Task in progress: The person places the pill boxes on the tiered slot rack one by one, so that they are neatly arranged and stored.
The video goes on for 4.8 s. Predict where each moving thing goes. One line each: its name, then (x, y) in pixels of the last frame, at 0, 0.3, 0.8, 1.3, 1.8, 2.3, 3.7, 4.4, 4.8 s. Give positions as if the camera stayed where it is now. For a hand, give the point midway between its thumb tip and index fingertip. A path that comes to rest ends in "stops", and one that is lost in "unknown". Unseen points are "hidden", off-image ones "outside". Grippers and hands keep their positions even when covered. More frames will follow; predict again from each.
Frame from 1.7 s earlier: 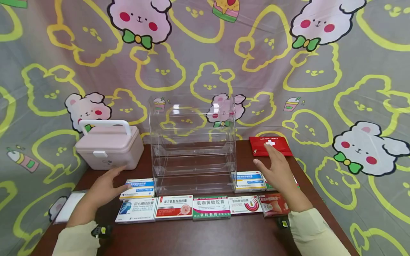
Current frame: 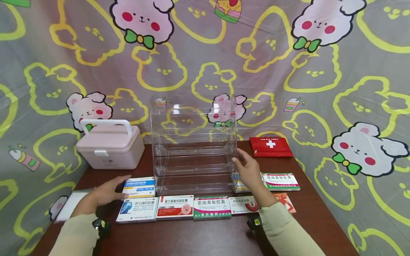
white, blue and yellow pill box: (139, 187) (138, 186) (138, 184) (138, 183) (134, 175) (125, 157) (194, 97) (204, 98) (209, 100)
left hand: (129, 186) (128, 187) (125, 183) (123, 179) (117, 172) (105, 155) (177, 93) (189, 91) (194, 94)

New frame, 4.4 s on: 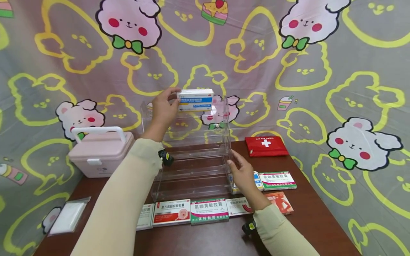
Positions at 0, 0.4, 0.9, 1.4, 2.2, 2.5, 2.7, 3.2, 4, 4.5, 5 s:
white, blue and yellow pill box: (195, 100) (201, 103) (204, 103) stops
white pill box with blue head picture: (145, 217) (145, 217) (145, 217) (145, 217) (145, 217) (145, 217) (145, 217) (125, 216) (123, 218) (116, 207) (120, 200)
left hand: (179, 94) (185, 96) (188, 97) (189, 96) (157, 140) (139, 172) (131, 189) (124, 213) (119, 217) (111, 207) (111, 196)

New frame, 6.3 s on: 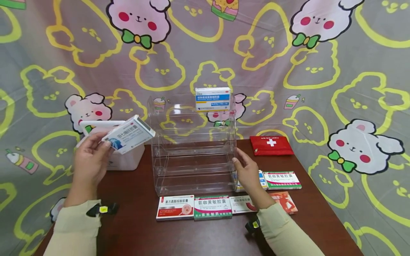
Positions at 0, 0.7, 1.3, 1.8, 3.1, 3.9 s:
white pill box with blue head picture: (129, 135) (157, 85) (165, 82) (170, 93) (173, 102) (173, 102)
left hand: (109, 136) (140, 90) (148, 83) (154, 86) (150, 96) (153, 143)

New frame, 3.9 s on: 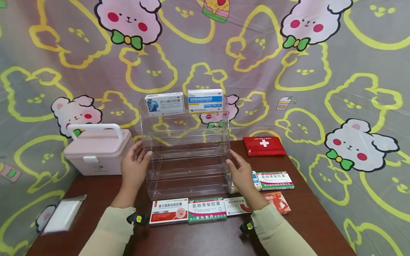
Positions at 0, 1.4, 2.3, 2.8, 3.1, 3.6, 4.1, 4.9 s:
white, green and pink pill box: (275, 181) (275, 181) (275, 181) (276, 180) (276, 180) (278, 179) (279, 178) (280, 172)
left hand: (145, 147) (147, 161) stops
right hand: (227, 155) (227, 155) (277, 175) (280, 179) (281, 180) (283, 179) (286, 178) (295, 173)

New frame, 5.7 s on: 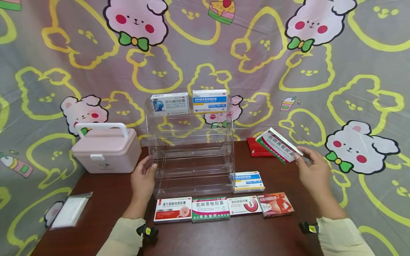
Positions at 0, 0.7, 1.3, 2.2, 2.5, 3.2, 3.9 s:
white, green and pink pill box: (279, 146) (235, 125) (202, 116) (177, 126) (173, 125) stops
right hand: (297, 151) (254, 126) (218, 110) (190, 117) (187, 117) (188, 117) (249, 140)

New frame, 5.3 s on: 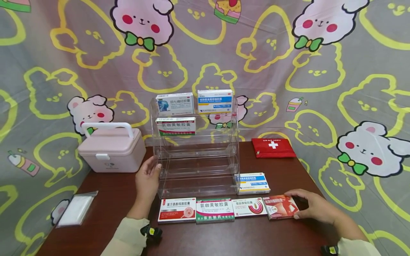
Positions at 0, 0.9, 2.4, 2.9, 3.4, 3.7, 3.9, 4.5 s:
red-orange pill box: (281, 207) (284, 204) (237, 134) (221, 107) (215, 112) (214, 115) (215, 116) (217, 122)
right hand: (288, 206) (292, 198) (254, 132) (239, 105) (234, 107) (231, 110) (232, 111) (228, 115)

